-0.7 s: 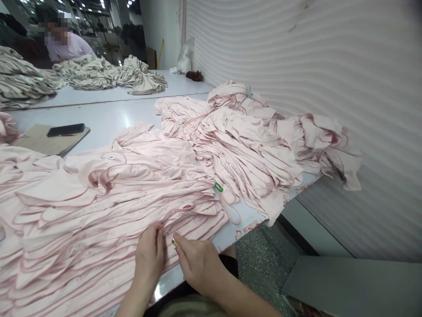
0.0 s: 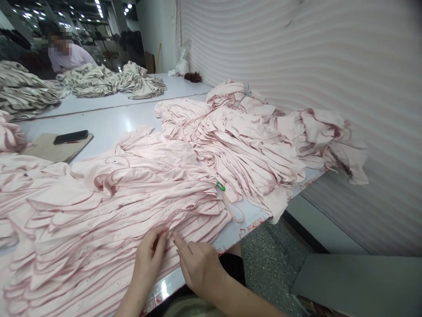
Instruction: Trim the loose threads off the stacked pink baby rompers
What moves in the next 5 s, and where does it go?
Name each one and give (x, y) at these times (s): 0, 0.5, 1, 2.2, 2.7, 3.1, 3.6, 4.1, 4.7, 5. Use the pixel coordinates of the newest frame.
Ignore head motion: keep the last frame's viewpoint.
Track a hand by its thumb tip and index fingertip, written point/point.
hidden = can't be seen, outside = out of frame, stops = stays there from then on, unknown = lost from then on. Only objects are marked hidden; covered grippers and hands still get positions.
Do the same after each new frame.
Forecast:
gold thread snips: (176, 241) (179, 233) (179, 248) (132, 263) (130, 262) (130, 269) (103, 277) (134, 258) (166, 240) (189, 198)
stack of pink baby rompers: (122, 216) (123, 218) (126, 220) (125, 231) (122, 232) (126, 228) (128, 224) (124, 228) (113, 219) (119, 214)
left hand: (167, 234)/(168, 230) (170, 238)/(173, 241) (158, 240)/(157, 237) (117, 256)/(122, 252) (118, 261)/(123, 257) (113, 257)/(118, 255) (84, 276)/(91, 269) (86, 295)/(97, 282) (82, 251)/(86, 248) unknown
right hand: (182, 253)/(174, 232) (188, 248)/(180, 228) (180, 251)/(173, 240) (137, 274)/(132, 254) (136, 277)/(131, 253) (134, 279)/(126, 261) (111, 294)/(106, 270) (120, 295)/(113, 266) (164, 243)/(160, 235) (191, 199)/(186, 194)

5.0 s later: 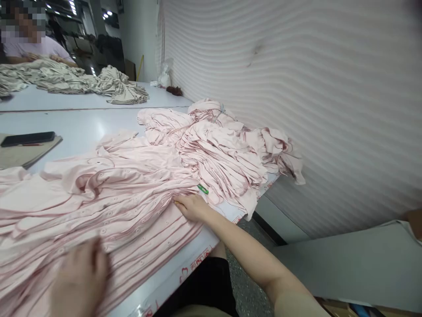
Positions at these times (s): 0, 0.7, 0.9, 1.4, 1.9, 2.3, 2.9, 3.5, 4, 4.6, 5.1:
gold thread snips: (177, 203) (191, 215) (193, 216) (191, 231) (180, 233) (163, 249) (154, 252) (150, 258) (156, 250) (131, 276) (132, 282)
stack of pink baby rompers: (101, 224) (121, 207) (121, 208) (123, 216) (112, 221) (110, 227) (107, 229) (104, 231) (106, 231) (109, 227) (108, 232)
right hand: (179, 204)/(174, 199) (195, 219)/(190, 211) (198, 220)/(193, 217) (194, 231)/(184, 225) (183, 238)/(173, 225) (168, 252)/(157, 245) (158, 259)/(150, 242) (158, 268)/(149, 251) (161, 262)/(152, 244) (134, 281)/(126, 268) (137, 292)/(127, 268)

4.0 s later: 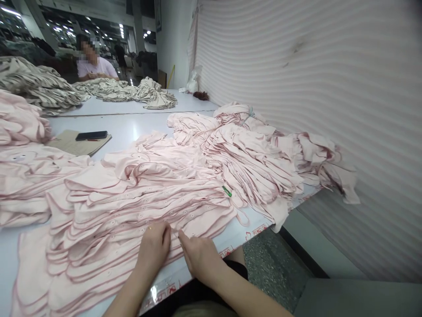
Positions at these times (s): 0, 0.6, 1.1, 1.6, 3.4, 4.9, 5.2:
gold thread snips: (180, 238) (159, 252) (160, 258) (134, 266) (223, 235) (218, 233) (221, 231)
stack of pink baby rompers: (142, 211) (144, 209) (143, 213) (144, 210) (145, 201) (152, 202) (150, 202)
left hand: (169, 228)/(171, 233) (144, 238)/(147, 235) (145, 241)/(149, 242) (117, 257)/(121, 254) (173, 249)/(176, 240) (205, 230)/(203, 231) (203, 225)/(200, 226)
right hand: (184, 249)/(176, 231) (162, 257)/(156, 245) (163, 267)/(156, 246) (137, 274)/(132, 256) (225, 239)/(219, 229) (230, 248)/(217, 229) (225, 236)/(215, 226)

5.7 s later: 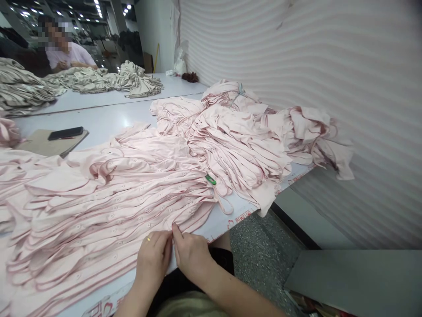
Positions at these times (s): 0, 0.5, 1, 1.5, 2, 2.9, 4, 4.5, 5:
gold thread snips: (173, 231) (173, 255) (156, 254) (133, 275) (130, 280) (102, 295) (99, 296) (116, 237) (201, 248)
stack of pink baby rompers: (115, 207) (114, 211) (112, 211) (117, 213) (111, 215) (114, 213) (125, 207) (113, 207) (117, 192)
left hand: (167, 238)/(171, 234) (148, 248)/(147, 247) (143, 246)/(146, 247) (111, 267)/(114, 264) (110, 263)/(116, 261) (82, 277)/(87, 277) (88, 271)/(87, 281) (103, 241)/(101, 237) (144, 241)/(143, 233)
right hand: (182, 246)/(176, 224) (174, 257)/(165, 246) (161, 266)/(152, 244) (136, 283)/(129, 270) (131, 291)/(124, 270) (102, 309)/(96, 283) (105, 311)/(95, 287) (115, 244)/(111, 230) (196, 247)/(188, 241)

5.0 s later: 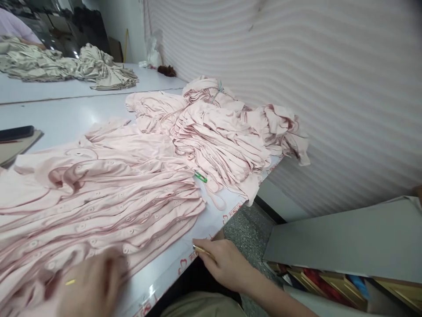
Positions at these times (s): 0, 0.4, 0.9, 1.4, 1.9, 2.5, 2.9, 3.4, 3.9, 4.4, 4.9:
gold thread snips: (201, 250) (196, 238) (206, 243) (190, 230) (194, 251) (176, 258) (181, 261) (159, 280) (156, 280) (121, 306) outside
stack of pink baby rompers: (96, 207) (101, 208) (96, 210) (90, 219) (86, 223) (89, 225) (90, 230) (85, 228) (85, 230) (88, 230) (89, 230)
left hand: (137, 258)/(134, 249) (182, 227)/(186, 225) (175, 216)/(178, 215) (184, 227)/(187, 227) (165, 243)/(166, 242) (159, 247)/(162, 242) (160, 247)/(164, 248) (129, 276)/(133, 271) (131, 269)/(136, 269) (92, 314)/(99, 305) outside/(105, 311)
right hand: (197, 251)/(187, 246) (197, 241)/(189, 226) (212, 247)/(200, 231) (202, 241)/(190, 223) (196, 254)/(184, 241) (181, 265)/(171, 245) (185, 267)/(173, 249) (165, 289)/(153, 268) (161, 291)/(147, 268) outside/(117, 294) (130, 312)/(116, 282)

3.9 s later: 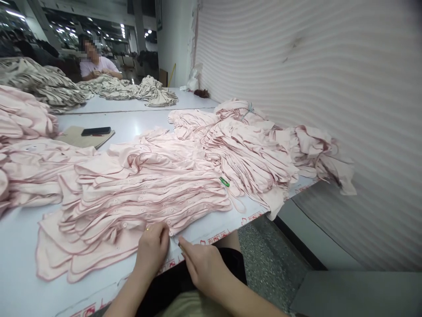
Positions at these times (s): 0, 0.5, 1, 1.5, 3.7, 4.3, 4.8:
gold thread snips: (181, 247) (156, 253) (152, 259) (147, 266) (223, 178) (174, 166) (128, 155)
stack of pink baby rompers: (142, 194) (144, 194) (145, 194) (146, 196) (148, 180) (147, 165) (146, 154)
left hand: (166, 230)/(168, 233) (141, 247)/(144, 245) (142, 253)/(147, 250) (122, 258)/(122, 257) (168, 198)/(168, 182) unknown
right hand: (184, 255)/(176, 236) (161, 262)/(154, 244) (159, 265)/(152, 240) (149, 271)/(141, 258) (223, 182)/(218, 181) unknown

